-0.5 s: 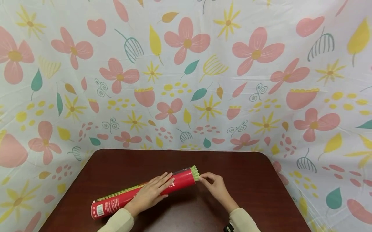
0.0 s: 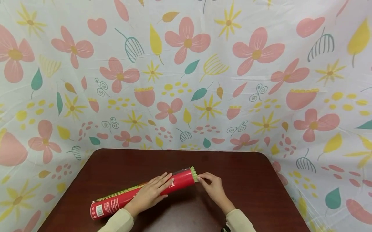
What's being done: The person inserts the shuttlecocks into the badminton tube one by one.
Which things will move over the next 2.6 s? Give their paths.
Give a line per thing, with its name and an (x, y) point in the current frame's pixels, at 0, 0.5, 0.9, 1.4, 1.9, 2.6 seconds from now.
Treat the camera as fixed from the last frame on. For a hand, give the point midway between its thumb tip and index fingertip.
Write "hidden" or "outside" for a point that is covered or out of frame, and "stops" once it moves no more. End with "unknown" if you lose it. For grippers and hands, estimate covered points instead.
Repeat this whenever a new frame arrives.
red badminton tube: (142, 193) (142, 194) (142, 193) (143, 192) (140, 192) (132, 187)
left hand: (176, 189) (176, 189) (177, 189) (177, 189) (173, 186) (166, 175)
right hand: (203, 178) (200, 180) (199, 179) (201, 182) (212, 180) (226, 188)

